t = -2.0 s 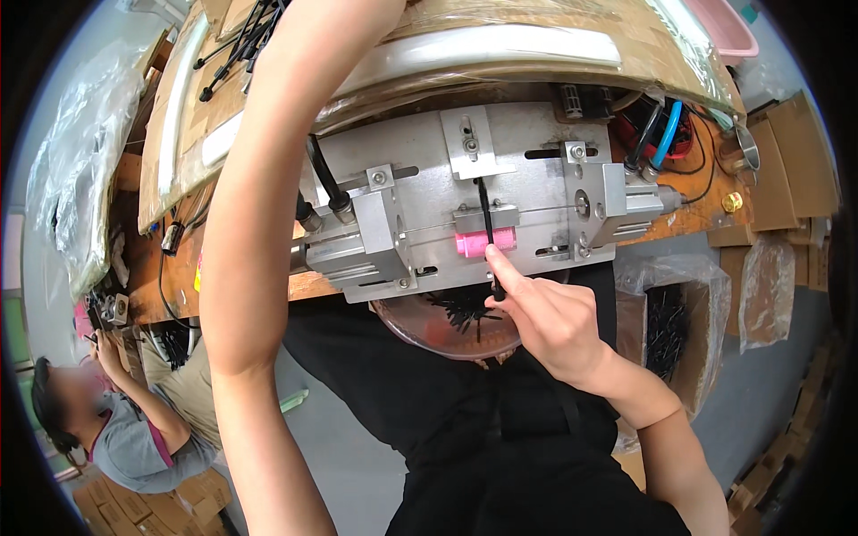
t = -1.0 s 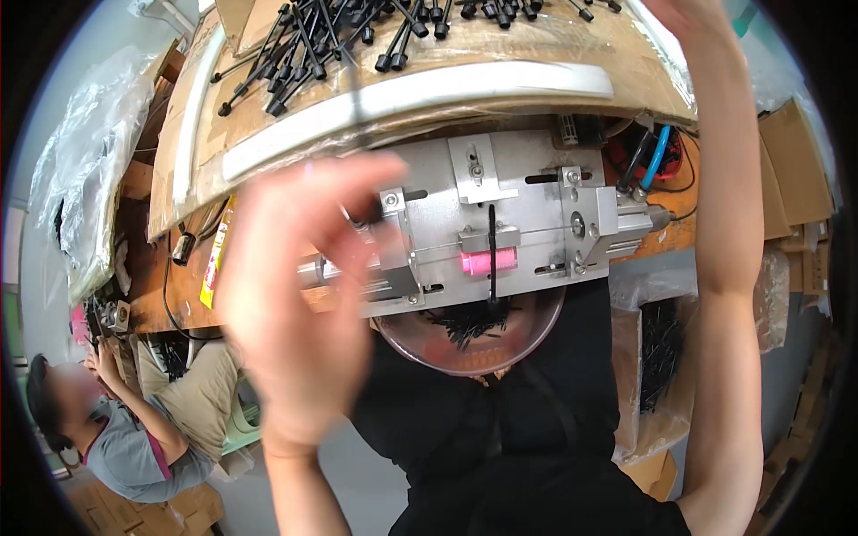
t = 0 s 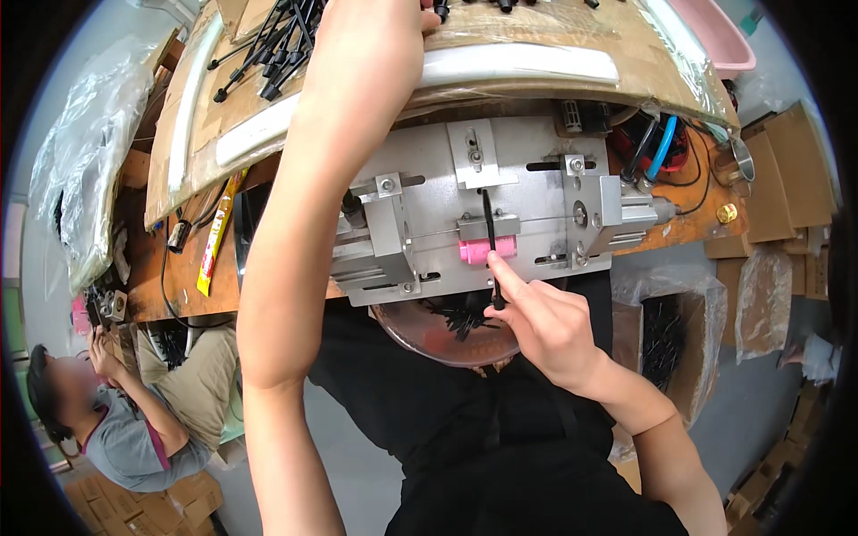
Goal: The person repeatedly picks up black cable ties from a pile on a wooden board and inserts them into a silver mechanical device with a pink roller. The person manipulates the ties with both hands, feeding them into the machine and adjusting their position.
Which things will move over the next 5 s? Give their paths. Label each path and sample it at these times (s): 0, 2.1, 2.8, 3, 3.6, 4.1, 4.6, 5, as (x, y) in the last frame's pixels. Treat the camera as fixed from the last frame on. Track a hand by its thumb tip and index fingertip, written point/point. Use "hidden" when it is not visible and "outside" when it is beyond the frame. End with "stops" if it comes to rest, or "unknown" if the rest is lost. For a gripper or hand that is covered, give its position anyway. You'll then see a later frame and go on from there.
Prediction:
black cable tie: hidden hidden hidden (368, 32) (491, 224) hidden hidden hidden
black cable tie: hidden hidden hidden hidden hidden hidden (407, 17) (449, 118)
left hand: (423, 7)/outside (476, 319)/(490, 251) (385, 48)/(377, 39) (368, 81)/(369, 60) (485, 308)/(495, 246) (433, 21)/(437, 9) (412, 36)/(417, 21) outside

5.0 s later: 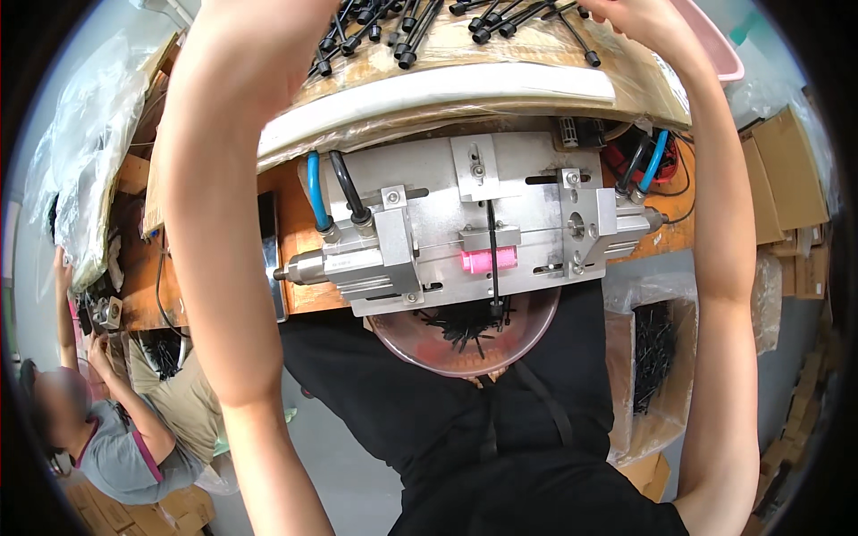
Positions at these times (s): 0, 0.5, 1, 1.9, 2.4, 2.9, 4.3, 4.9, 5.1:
black cable tie: (475, 131) (498, 231) (503, 231) hidden hidden hidden hidden hidden hidden
black cable tie: hidden hidden (711, 68) (508, 247) (508, 252) hidden hidden hidden hidden
black cable tie: hidden hidden hidden (458, 41) (458, 98) (500, 232) hidden hidden hidden
black cable tie: hidden hidden hidden hidden hidden hidden (430, 44) (506, 239) (509, 242)
black cable tie: hidden hidden hidden hidden hidden hidden (618, 68) (682, 99) (703, 112)
left hand: outside (489, 327)/(504, 255) (496, 312)/(508, 248) (424, 77)/(432, 67) (435, 193)/(455, 119) (502, 311)/(506, 252) (428, 78)/(430, 56) (500, 316)/(512, 258) (508, 322)/(519, 260)
right hand: (583, 4)/outside (627, 29)/(627, 18) (714, 111)/(708, 92) (517, 299)/(514, 244) outside (760, 63)/(716, 19) (510, 307)/(504, 248) (639, 41)/(635, 26) (689, 161)/(692, 131)

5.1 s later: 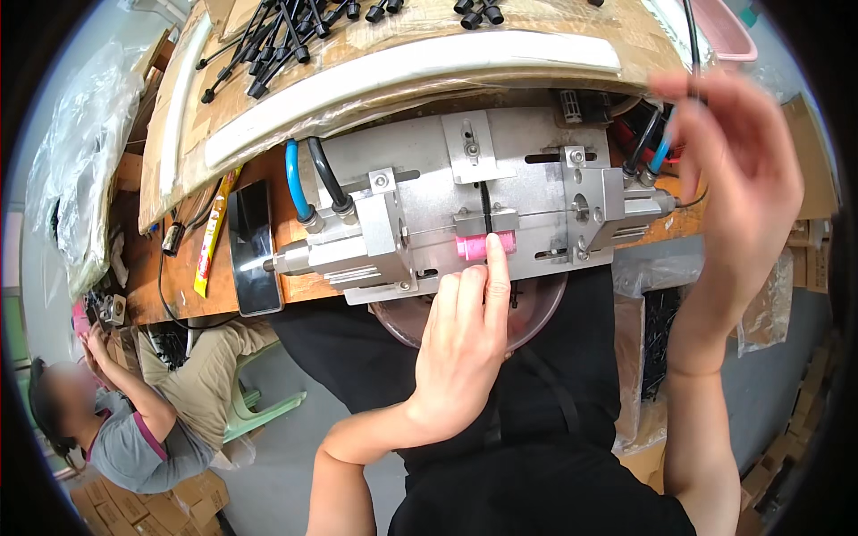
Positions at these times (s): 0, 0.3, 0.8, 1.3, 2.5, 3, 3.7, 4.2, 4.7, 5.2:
black cable tie: (487, 217) (493, 244) hidden hidden hidden hidden hidden hidden hidden hidden
black cable tie: (693, 47) (512, 237) (486, 238) hidden hidden hidden hidden hidden hidden hidden
black cable tie: hidden hidden (349, 2) (336, 83) (479, 226) hidden hidden hidden hidden hidden
black cable tie: hidden hidden hidden hidden (544, 209) (477, 230) hidden hidden hidden hidden
black cable tie: hidden hidden hidden hidden hidden hidden outside (452, 21) (468, 123) (479, 231)
left hand: (491, 305)/(495, 237) (488, 43)/(485, 9) (332, 70)/(338, 47) (361, 173)/(327, 95) (479, 309)/(470, 230) (424, 308)/(412, 221) (351, 56)/(364, 24) (484, 308)/(479, 233) (482, 295)/(472, 224) (441, 318)/(420, 236)
right hand: (683, 108)/(683, 71) (512, 304)/(512, 259) (502, 315)/(503, 248) (625, 43)/(633, 26) (529, 289)/(545, 219) (484, 304)/(472, 229) outside unknown

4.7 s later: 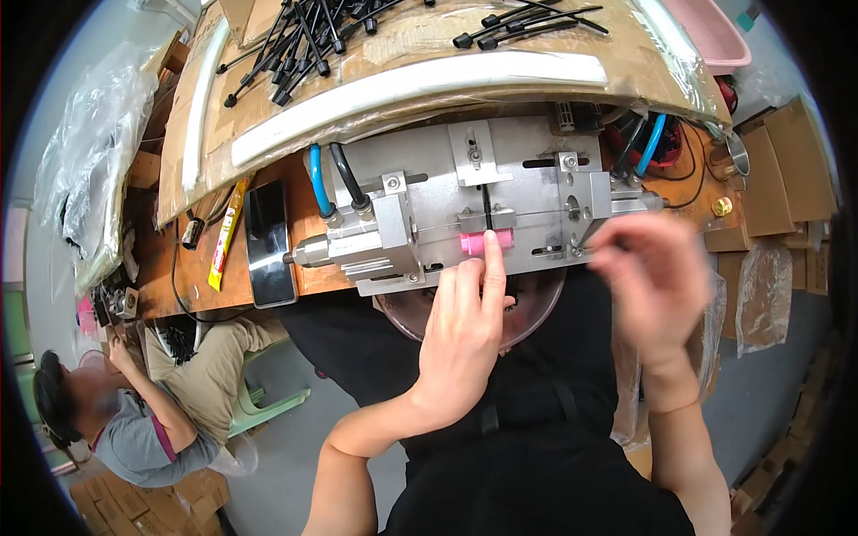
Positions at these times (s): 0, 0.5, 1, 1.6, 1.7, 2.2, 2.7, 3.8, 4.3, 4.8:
black cable tie: (493, 139) (498, 236) hidden hidden hidden hidden hidden hidden hidden hidden
black cable tie: hidden hidden hidden (357, 24) (372, 54) (495, 215) (502, 235) hidden hidden hidden
black cable tie: hidden hidden outside outside outside (692, 34) (533, 239) hidden hidden hidden
black cable tie: hidden hidden hidden (540, 12) (540, 12) (540, 12) (540, 12) (500, 9) (613, 100) (494, 235)
left hand: (498, 294)/(494, 230) (463, 314)/(451, 240) (384, 19)/(372, 10) (360, 63)/(345, 55) (383, 127)/(362, 108) (503, 294)/(504, 226) (419, 97)/(417, 32) (478, 300)/(485, 231) (480, 274)/(495, 201) (424, 53)/(422, 27)
right hand: (598, 250)/(618, 202) (493, 296)/(498, 238) outside outside outside (745, 95)/(706, 51) (521, 298)/(531, 249) (519, 5)/outside (600, 234)/(614, 195) (500, 297)/(495, 243)

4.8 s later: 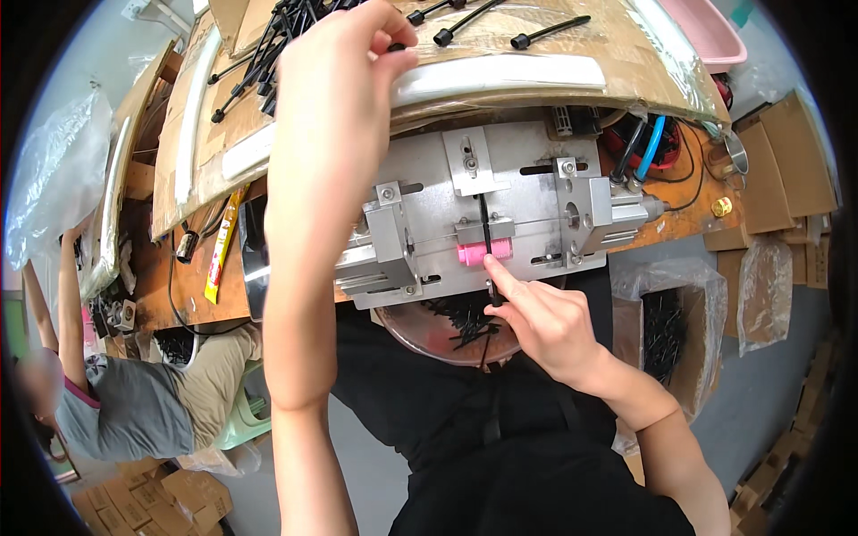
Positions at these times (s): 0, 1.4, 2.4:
black cable tie: (551, 29) (493, 243) hidden
black cable tie: (469, 19) (456, 71) hidden
left hand: (414, 68)/(412, 42) (458, 199)/(477, 118) (437, 31)/(445, 18)
right hand: (496, 306)/(490, 254) (497, 317)/(504, 255) outside

